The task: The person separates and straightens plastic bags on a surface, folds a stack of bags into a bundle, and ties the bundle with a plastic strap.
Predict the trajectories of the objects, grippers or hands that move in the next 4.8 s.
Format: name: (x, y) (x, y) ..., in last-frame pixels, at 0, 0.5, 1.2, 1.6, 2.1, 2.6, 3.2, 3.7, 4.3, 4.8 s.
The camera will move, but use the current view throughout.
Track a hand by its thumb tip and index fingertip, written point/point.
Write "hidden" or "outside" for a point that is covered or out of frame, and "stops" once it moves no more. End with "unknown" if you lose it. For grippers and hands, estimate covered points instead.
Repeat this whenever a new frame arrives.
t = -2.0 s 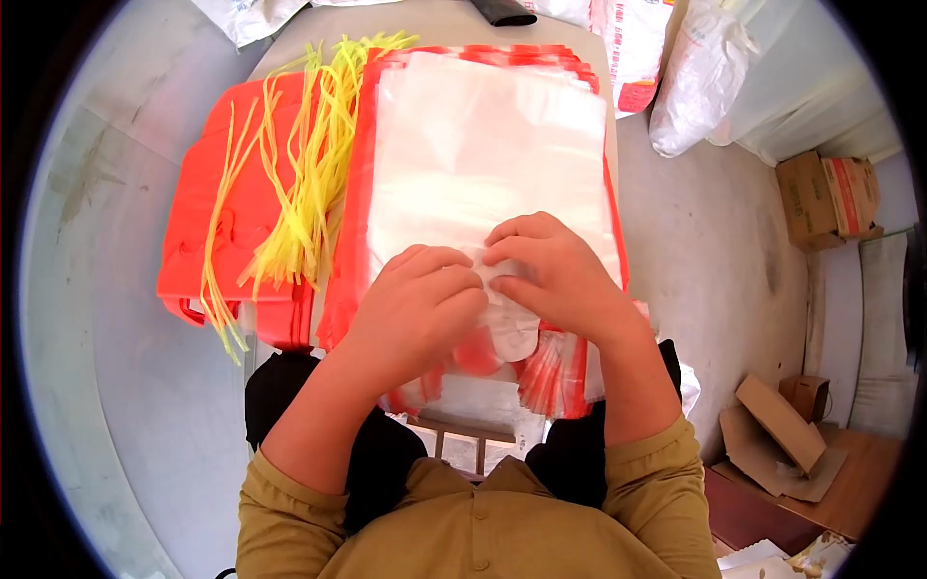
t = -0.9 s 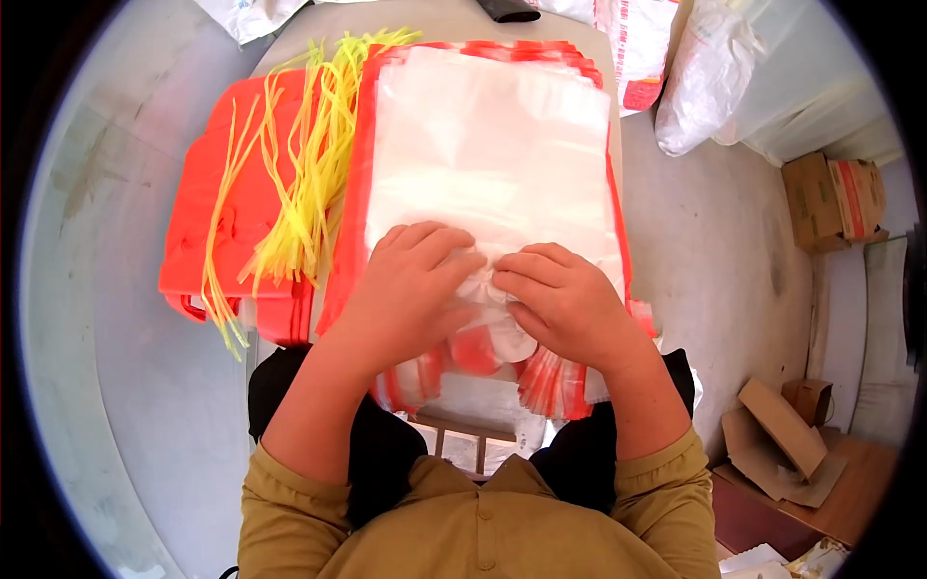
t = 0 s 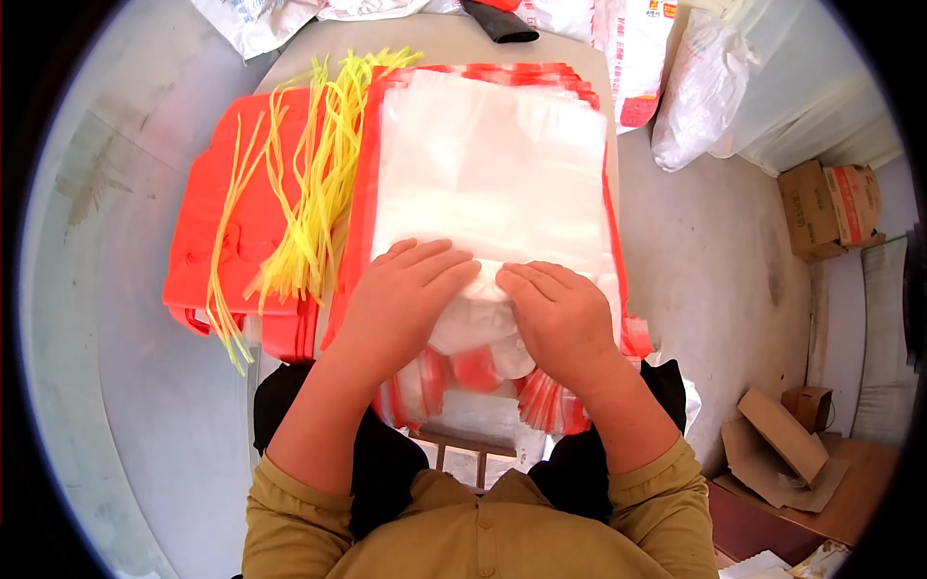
bundle of translucent white plastic bags: (492, 203) (489, 214) (481, 251) (479, 241) (479, 237) (481, 234) (484, 236) (483, 236) (486, 237) (494, 236)
left hand: (445, 287)/(468, 265) (445, 308)/(468, 288) (428, 333)/(434, 305) (404, 269)/(406, 274) (403, 264)/(395, 279) (399, 265)/(392, 259) (400, 274)/(395, 229) (436, 235)/(436, 205) (441, 298)/(451, 247) (400, 295)/(421, 259)
right hand: (519, 300)/(509, 276) (515, 315)/(504, 293) (550, 317)/(545, 301) (518, 226)/(525, 229) (513, 219)/(532, 215) (559, 301)/(529, 259) (559, 282)/(538, 241) (505, 216)/(500, 202) (561, 299)/(533, 251) (586, 281)/(564, 253)

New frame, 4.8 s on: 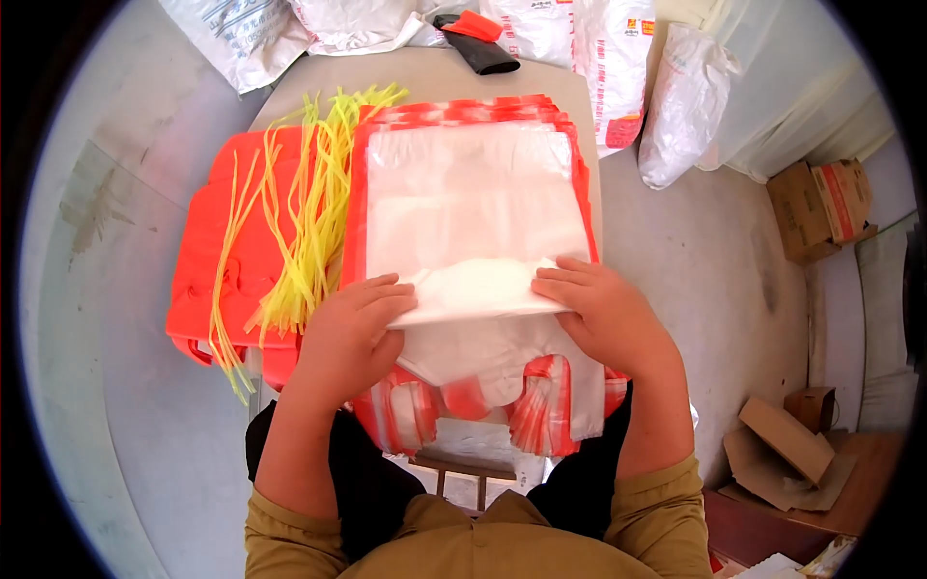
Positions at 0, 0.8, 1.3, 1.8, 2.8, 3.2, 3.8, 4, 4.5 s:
bundle of translucent white plastic bags: (475, 272) (484, 259) (486, 257) (486, 260) (528, 241) (493, 290) (490, 296) stops
left hand: (390, 330)/(408, 296) (410, 256)/(384, 205) (454, 287)/(462, 249) (451, 300)/(461, 252) (444, 294)/(453, 261) (469, 340)/(458, 290) (469, 353)/(449, 286) (478, 351)/(447, 284) (476, 356)/(449, 292)
right hand: (566, 310)/(543, 285) (562, 224)/(574, 206) (492, 302)/(479, 259) (526, 289)/(506, 251) (619, 225)/(624, 196) (563, 244)/(549, 222) (533, 260)/(526, 247) (516, 271)/(516, 247) (518, 278)/(538, 219)

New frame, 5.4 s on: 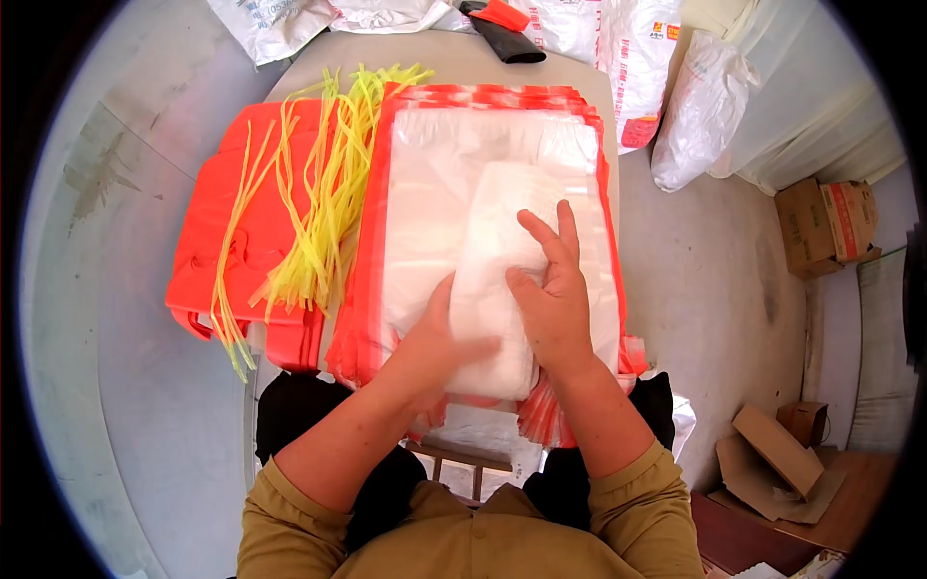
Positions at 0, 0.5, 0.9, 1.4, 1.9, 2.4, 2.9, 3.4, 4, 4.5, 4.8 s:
bundle of translucent white plastic bags: (500, 278) (505, 281) (509, 278) (516, 276) (535, 267) (547, 258) (607, 259) (506, 275) (480, 280) stops
yellow plastic strap: hidden hidden hidden hidden hidden (280, 204) (447, 240) (419, 234) (405, 224) (550, 289) (571, 283)
left hand: (502, 339)/(472, 275) (493, 344)/(473, 273) (503, 345)/(470, 271) (504, 353)/(462, 278) (302, 248)/(296, 224) (285, 221)/(284, 210) (538, 349)/(549, 325) (487, 298)/(443, 221) (461, 296)/(451, 231) (451, 294)/(444, 231) (449, 295)/(434, 230)
right hand: (514, 278)/(517, 216) (566, 235)/(576, 197) (541, 259)/(577, 215) (525, 279)/(544, 215) (546, 277)/(558, 218) (562, 260)/(571, 209) (624, 239)/(618, 195) (526, 289)/(542, 228) (554, 284)/(546, 264) (606, 306)/(603, 315) (576, 293)/(553, 293)

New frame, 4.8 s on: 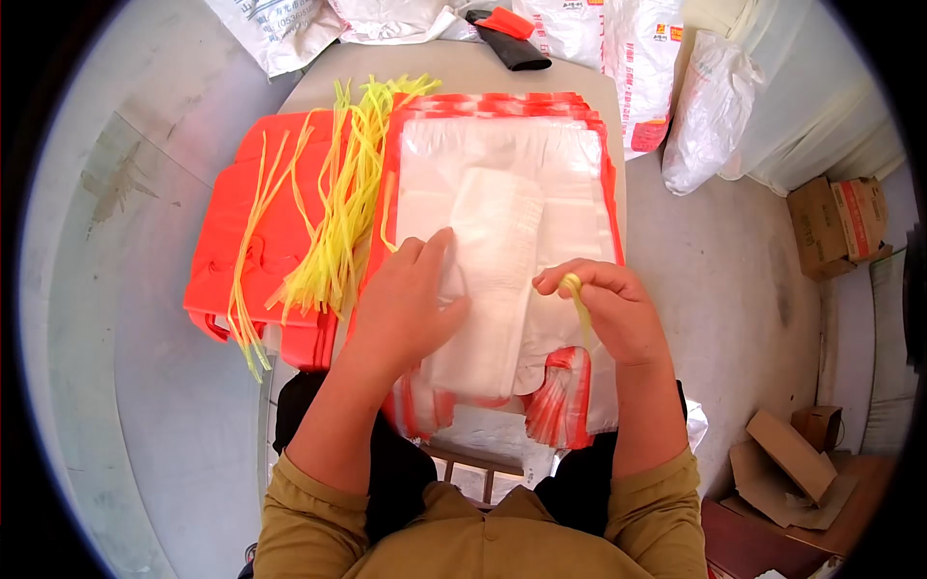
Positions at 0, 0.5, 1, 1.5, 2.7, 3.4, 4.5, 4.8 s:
bundle of translucent white plastic bags: (490, 282) (482, 281) (480, 280) (485, 280) (485, 286) (488, 286) (503, 295) (503, 297)
yellow plastic strap: (571, 284) (435, 250) (441, 240) (496, 284) (489, 267) (492, 271) (492, 270) (523, 297)
left hand: (456, 297)/(441, 235) (448, 290)/(439, 242) (437, 290)/(439, 277) (469, 279)/(476, 261) (460, 268)/(450, 265) (438, 275)/(431, 280) (507, 314)/(510, 306) (483, 285)/(500, 251)
right hand: (577, 293)/(553, 293) (483, 300)/(456, 267) (479, 297)/(461, 260) (476, 290)/(473, 274) (517, 264)/(524, 264) (558, 263)/(545, 281) (504, 300)/(510, 293) (504, 297)/(511, 295)

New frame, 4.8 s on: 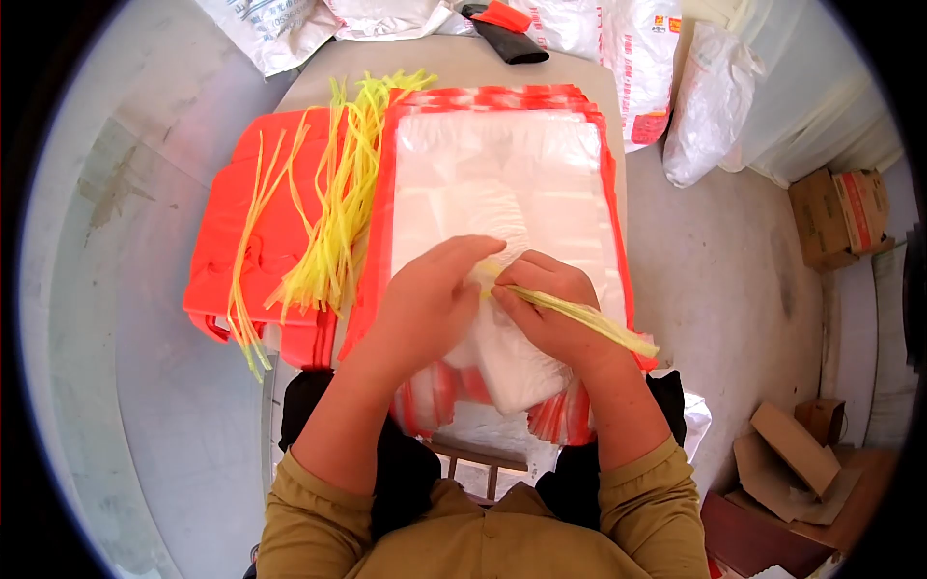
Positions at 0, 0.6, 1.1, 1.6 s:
yellow plastic strap: (521, 292) (502, 265) (505, 272) (504, 276)
left hand: (481, 280)/(497, 246) (489, 280)/(485, 278) stops
right hand: (503, 292)/(510, 290) (511, 290)/(502, 272) (513, 282)/(503, 257) (516, 286)/(509, 252)

